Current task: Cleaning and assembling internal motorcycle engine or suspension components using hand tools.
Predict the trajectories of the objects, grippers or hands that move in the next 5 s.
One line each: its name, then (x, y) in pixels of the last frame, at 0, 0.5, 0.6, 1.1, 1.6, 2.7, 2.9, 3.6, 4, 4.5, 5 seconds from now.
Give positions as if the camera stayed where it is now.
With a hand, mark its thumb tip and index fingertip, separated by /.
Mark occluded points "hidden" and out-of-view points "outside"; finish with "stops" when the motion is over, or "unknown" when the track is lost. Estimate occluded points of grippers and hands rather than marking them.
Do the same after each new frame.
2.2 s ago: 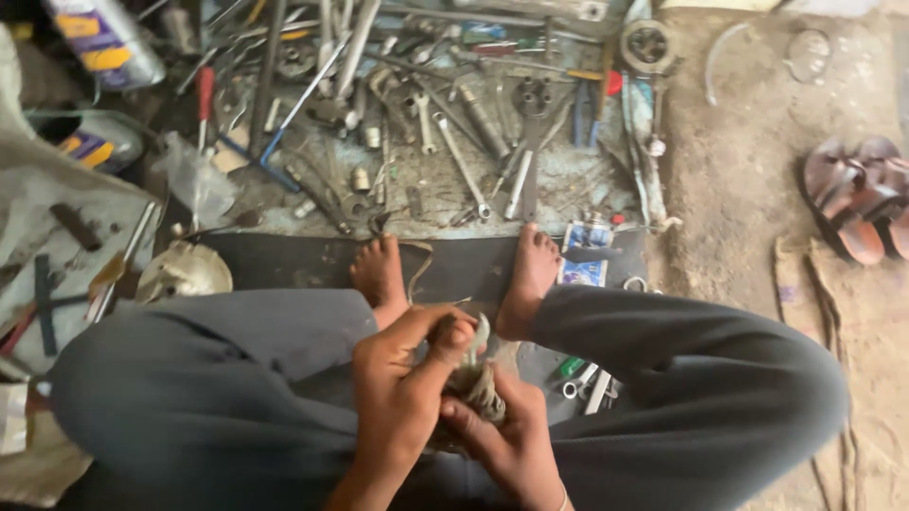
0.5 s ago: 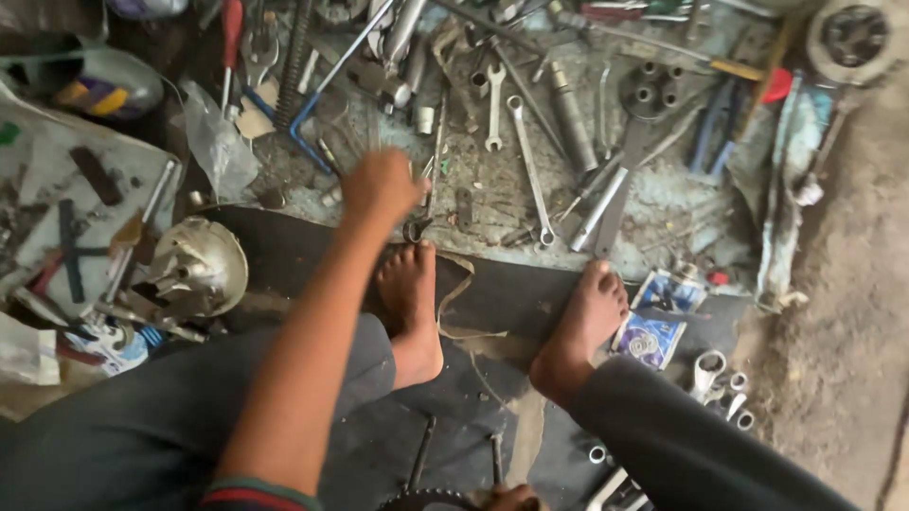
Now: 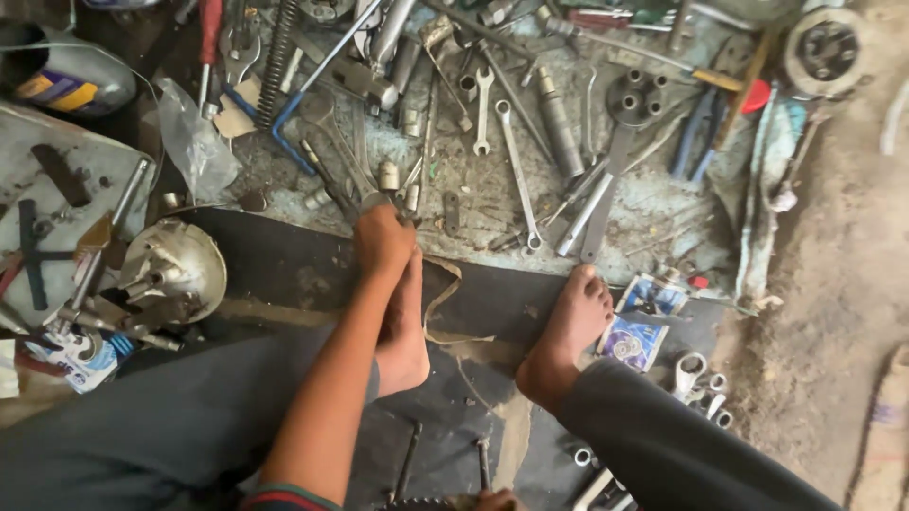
dirty grey-brown rag: hidden outside outside outside (375, 360) (445, 358) (454, 355) (420, 326) (528, 258) (573, 273) (516, 288)
long offset ring spanner: (428, 149) (431, 223) (432, 242) (438, 362) (451, 340) (482, 327) (485, 326) (495, 304) (468, 301) (476, 292) (460, 322)
left hand: (405, 220)/(398, 217) (361, 45)/(342, 19) (347, 78)/(326, 65) (365, 334)/(379, 323) (315, 297)/(395, 296) (431, 314)/(448, 313) (427, 313)/(446, 313) (395, 289)/(416, 324) (421, 289)/(426, 317) (393, 298)/(402, 326) (382, 368)/(422, 385)

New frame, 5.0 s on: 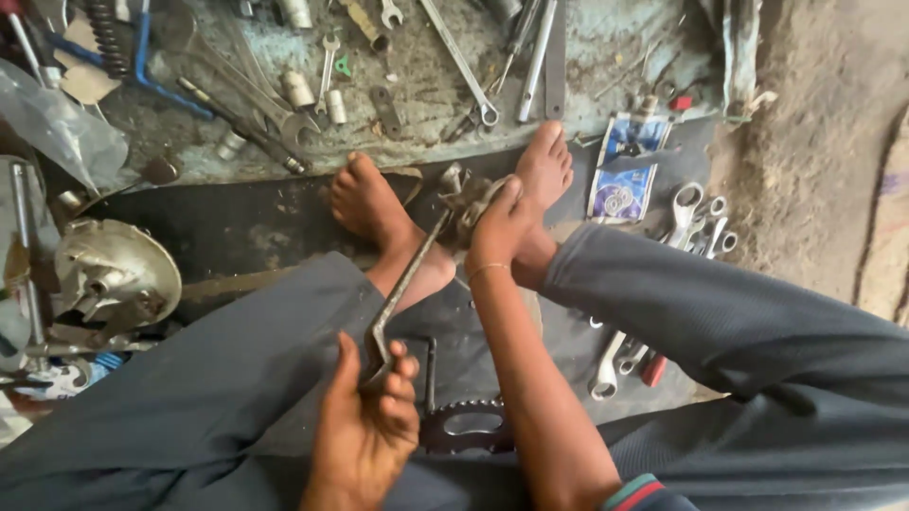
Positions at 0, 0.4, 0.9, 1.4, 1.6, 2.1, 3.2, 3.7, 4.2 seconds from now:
dirty grey-brown rag: (476, 206) (433, 207) (434, 208) (441, 196) (450, 203) (418, 237) (391, 292) (355, 483) (500, 440)
long offset ring spanner: (413, 267) (383, 285) (376, 291) (373, 290) (384, 288) (376, 293) (358, 320) (351, 329) outside
left hand: (344, 338)/(392, 345) (295, 379)/(348, 359) (296, 382)/(336, 375) (297, 377)/(338, 368) (300, 372)/(341, 364) (301, 365)/(344, 366) (289, 379)/(333, 392) (291, 395)/(333, 395) outside
right hand: (513, 176)/(513, 173) (459, 183)/(473, 185) (426, 195)/(438, 195) (432, 199)/(443, 175) (443, 197)/(456, 182) (411, 232)/(418, 227) (382, 283)/(383, 268) (362, 461)/(350, 440) (472, 450)/(457, 426)

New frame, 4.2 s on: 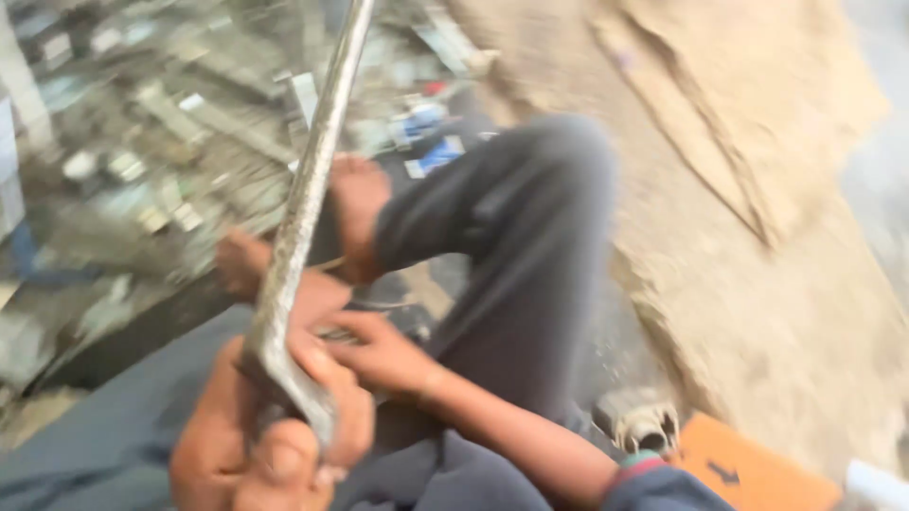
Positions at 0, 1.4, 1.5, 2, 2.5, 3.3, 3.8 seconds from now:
dirty grey-brown rag: (335, 338) (282, 392) (300, 387) (361, 372) (309, 356) (163, 200) (117, 343)
shiny silver ring spanner: (225, 156) (225, 156) (225, 156) (226, 173) (138, 154) (200, 266) (104, 184)
left hand: (325, 403)/(323, 348) (593, 405)/(610, 375) (364, 370)/(408, 332) (276, 187)/(267, 204) (154, 172)/(168, 176) (134, 359)/(199, 359) outside/(6, 339)
right hand: (307, 349)/(298, 346) (262, 385)/(260, 383) (285, 356)/(279, 357) (351, 365)/(349, 362) (308, 332)/(302, 331) (195, 104)/(109, 109) (100, 264)/(122, 274)

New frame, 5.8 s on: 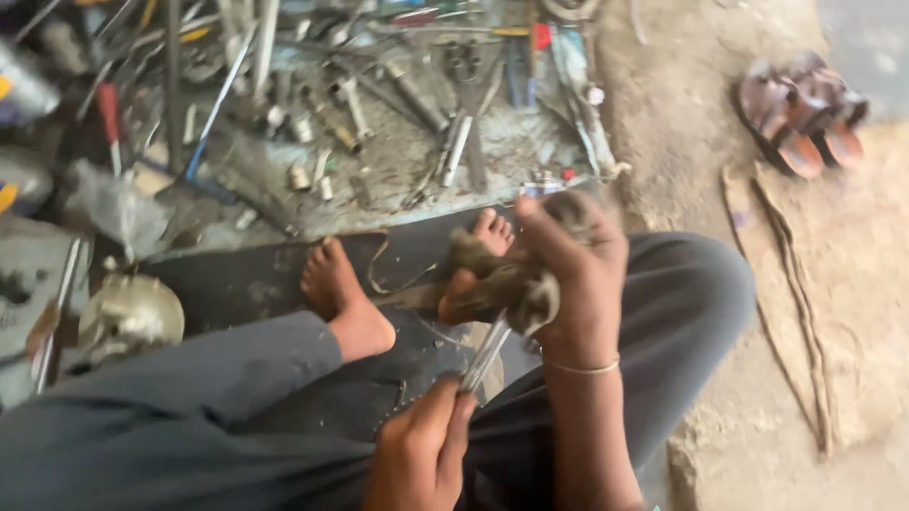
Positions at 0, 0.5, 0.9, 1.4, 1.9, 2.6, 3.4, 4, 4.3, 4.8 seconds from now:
dirty grey-brown rag: (518, 277) (606, 273) (501, 318) (400, 342) (399, 390) (451, 375) (427, 363) (419, 266) (401, 310) (479, 280)
shiny silver ring spanner: (490, 348) (386, 338) (543, 342) (678, 346) hidden hidden hidden hidden hidden hidden
brass-coloured double socket wrench: (332, 124) (332, 124) (332, 124) (332, 124) (329, 116) (325, 106) (382, 99) (472, 279) (437, 287) (406, 308)
left hand: (466, 395)/(464, 390) (333, 274)/(332, 282) unknown
right hand: (544, 193)/(544, 215) (588, 251)/(591, 256) (522, 329)/(478, 261) (385, 336)/(394, 336) (372, 371)/(371, 365) (430, 364)/(439, 374) (428, 320)/(431, 331) (402, 309)/(404, 273) (412, 325)/(397, 291) (475, 281)/(482, 268)

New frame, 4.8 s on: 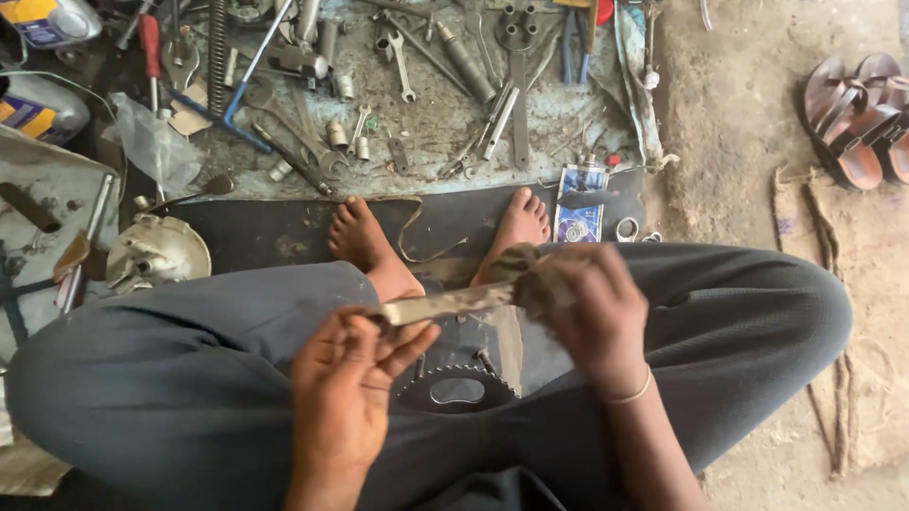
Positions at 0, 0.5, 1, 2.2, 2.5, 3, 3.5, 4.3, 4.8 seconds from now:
dirty grey-brown rag: (537, 281) (527, 300) (536, 324) (510, 287) (532, 287) (539, 292) (575, 292) (551, 322) (520, 346)
brass-coloured double socket wrench: (457, 301) (445, 303) (446, 325) (484, 297) (519, 311) (523, 315) (529, 319) (510, 312) (481, 298)
left hand: (368, 323)/(385, 322) (350, 314)/(376, 311) (351, 302)/(379, 311) (473, 358)/(487, 370) (477, 371)/(494, 381) (502, 385)/(507, 395) (506, 388)/(505, 394) (528, 339)/(520, 241) (476, 245)/(420, 181)
right hand: (531, 281)/(543, 269) (489, 341)/(514, 259) (497, 369)/(502, 318) (537, 273)/(498, 246) (575, 247)/(536, 232) (568, 301)/(517, 226) (561, 305)/(541, 211) (505, 372)/(532, 241) (478, 379)/(489, 268)

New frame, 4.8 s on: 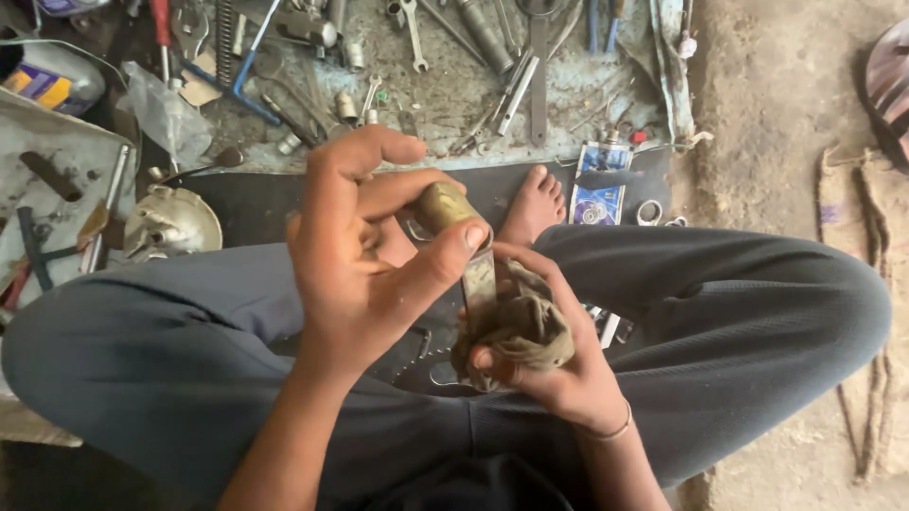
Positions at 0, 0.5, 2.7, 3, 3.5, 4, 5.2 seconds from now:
dirty grey-brown rag: (523, 334) (505, 288) (552, 376) (515, 367) (511, 362) (519, 360) (477, 386)
brass-coloured double socket wrench: (479, 281) (517, 300) hidden hidden hidden hidden hidden
silver open-ended spanner: (415, 37) hidden (406, 68) (410, 111) (458, 229) (337, 270) (486, 348)
left hand: (471, 223)/(412, 153) (557, 193)/(565, 128) (410, 107)/(406, 120) (400, 97)/(394, 109) (384, 260)/(383, 252) (379, 313)/(343, 272) (430, 391)/(411, 371)
right hand: (476, 367)/(493, 250) (478, 311)/(489, 278) (543, 384)/(541, 354) (520, 362)/(517, 329) (512, 353)/(511, 317) (516, 350)/(521, 314) (465, 371)/(461, 334)

